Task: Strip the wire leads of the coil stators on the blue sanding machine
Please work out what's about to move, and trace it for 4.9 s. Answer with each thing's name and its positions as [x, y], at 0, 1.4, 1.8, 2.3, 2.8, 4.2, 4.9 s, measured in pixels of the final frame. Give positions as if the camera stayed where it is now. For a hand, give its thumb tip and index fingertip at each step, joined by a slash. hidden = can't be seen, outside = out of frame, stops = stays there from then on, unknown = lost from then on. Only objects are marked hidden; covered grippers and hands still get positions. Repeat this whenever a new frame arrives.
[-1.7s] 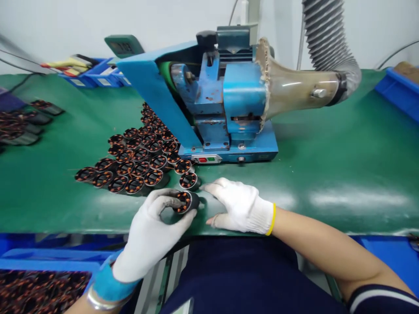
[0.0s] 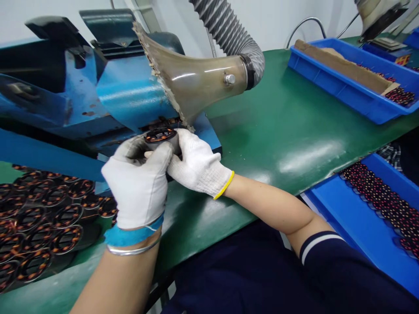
copper-wound coil stator: [161, 140] [168, 149] [165, 141] [173, 141] [176, 159] [169, 134] [174, 154]
left hand: [169, 141]/[160, 136] [183, 146]/[161, 138] [181, 138]/[161, 131] [189, 138]/[165, 130] [195, 156]/[167, 145] [170, 135]/[156, 133] [189, 159]/[169, 144]
right hand: [141, 158]/[153, 143] [150, 168]/[161, 140] [153, 151]/[158, 133] [155, 147]/[165, 134] [151, 156]/[170, 143] [132, 130]/[156, 139] [149, 172]/[166, 145]

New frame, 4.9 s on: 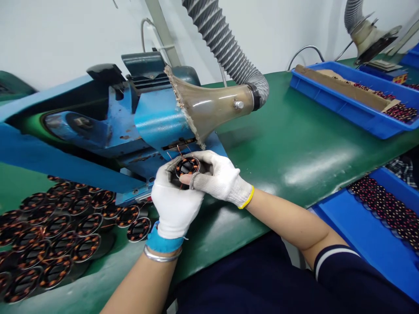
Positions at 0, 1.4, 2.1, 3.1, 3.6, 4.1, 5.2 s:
copper-wound coil stator: [187, 169] [174, 158] [161, 200] hidden hidden hidden hidden
copper-wound coil stator: hidden hidden outside outside outside hidden [176, 169]
left hand: [199, 173]/[183, 159] [186, 159]/[169, 159] [143, 198]/[165, 181] unknown
right hand: [166, 187]/[181, 161] [145, 163]/[179, 154] [173, 223]/[177, 178] [175, 192]/[182, 183] [174, 194]/[182, 187] [168, 221]/[168, 188] [157, 185]/[165, 158]

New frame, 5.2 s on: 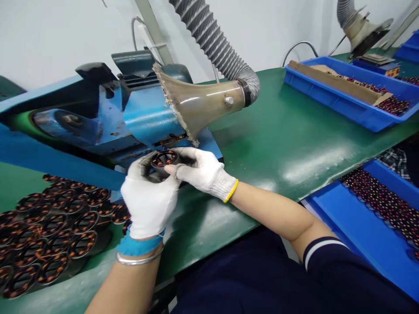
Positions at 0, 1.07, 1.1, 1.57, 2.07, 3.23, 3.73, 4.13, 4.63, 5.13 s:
copper-wound coil stator: [165, 162] [170, 169] [168, 171] [167, 164] [170, 154] [180, 174] [174, 156] [174, 151] [174, 166] [185, 171]
left hand: [177, 164]/[160, 153] [189, 169]/[162, 159] [189, 170]/[160, 161] [186, 171]/[158, 153] [184, 156]/[170, 151] [197, 173]/[172, 167] [185, 161]/[174, 150] [183, 151]/[177, 146] [194, 167]/[171, 159] [201, 172]/[174, 162]
right hand: [150, 180]/[158, 155] [159, 187]/[167, 158] [161, 192]/[167, 160] [152, 192]/[164, 161] [155, 170]/[170, 150] [171, 143]/[189, 150] [149, 174]/[168, 152] [145, 158]/[171, 147] [155, 180]/[174, 156] [172, 143]/[191, 151]

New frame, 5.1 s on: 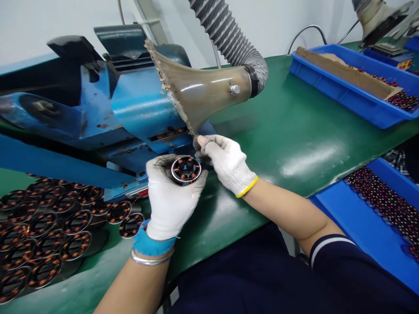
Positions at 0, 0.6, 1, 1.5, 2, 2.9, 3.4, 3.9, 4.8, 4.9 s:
copper-wound coil stator: [186, 170] [173, 147] [176, 147] [160, 163] [160, 158] [162, 171] [93, 212] outside hidden hidden
copper-wound coil stator: [47, 272] [47, 272] [47, 272] [47, 272] [47, 272] [47, 272] [47, 272] [47, 272] [177, 189] [178, 169]
left hand: [202, 170]/[173, 158] [181, 153]/[162, 139] [186, 154]/[166, 138] unknown
right hand: [170, 138]/[192, 147] [148, 162]/[162, 146] [149, 164]/[169, 143] [166, 207]/[169, 160] [149, 190]/[164, 148] [162, 201]/[164, 160] [169, 241]/[147, 190] [174, 208]/[152, 181] [169, 210]/[152, 171] [172, 192]/[165, 153]

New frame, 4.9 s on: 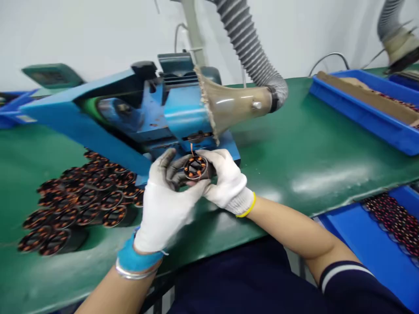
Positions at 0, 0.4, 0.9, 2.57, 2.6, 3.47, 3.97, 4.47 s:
copper-wound coil stator: [197, 168] [196, 150] [201, 152] [183, 164] [185, 166] [196, 168] [193, 152] [195, 149]
left hand: [204, 178]/[188, 157] [205, 152]/[197, 143] [211, 154]/[199, 141] [191, 174]/[177, 149] [191, 176]/[180, 150] [207, 174]/[191, 153] [212, 152]/[192, 144] unknown
right hand: [190, 188]/[189, 153] [183, 161]/[195, 138] [178, 166]/[195, 138] [181, 159]/[207, 169] [182, 160]/[207, 170] [202, 138]/[218, 147] [174, 169]/[191, 149] [177, 159]/[190, 149]

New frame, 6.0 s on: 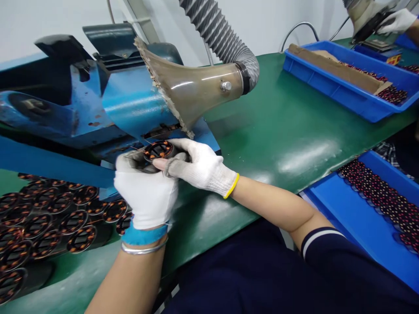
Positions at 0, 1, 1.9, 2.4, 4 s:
copper-wound coil stator: [159, 153] [161, 141] hidden hidden hidden
copper-wound coil stator: [16, 283] [16, 283] [16, 283] [9, 282] [177, 171]
right hand: [137, 173]/[154, 149] [141, 158]/[154, 144] [165, 192]/[155, 167] [175, 180]/[167, 162] [163, 198]/[167, 160]

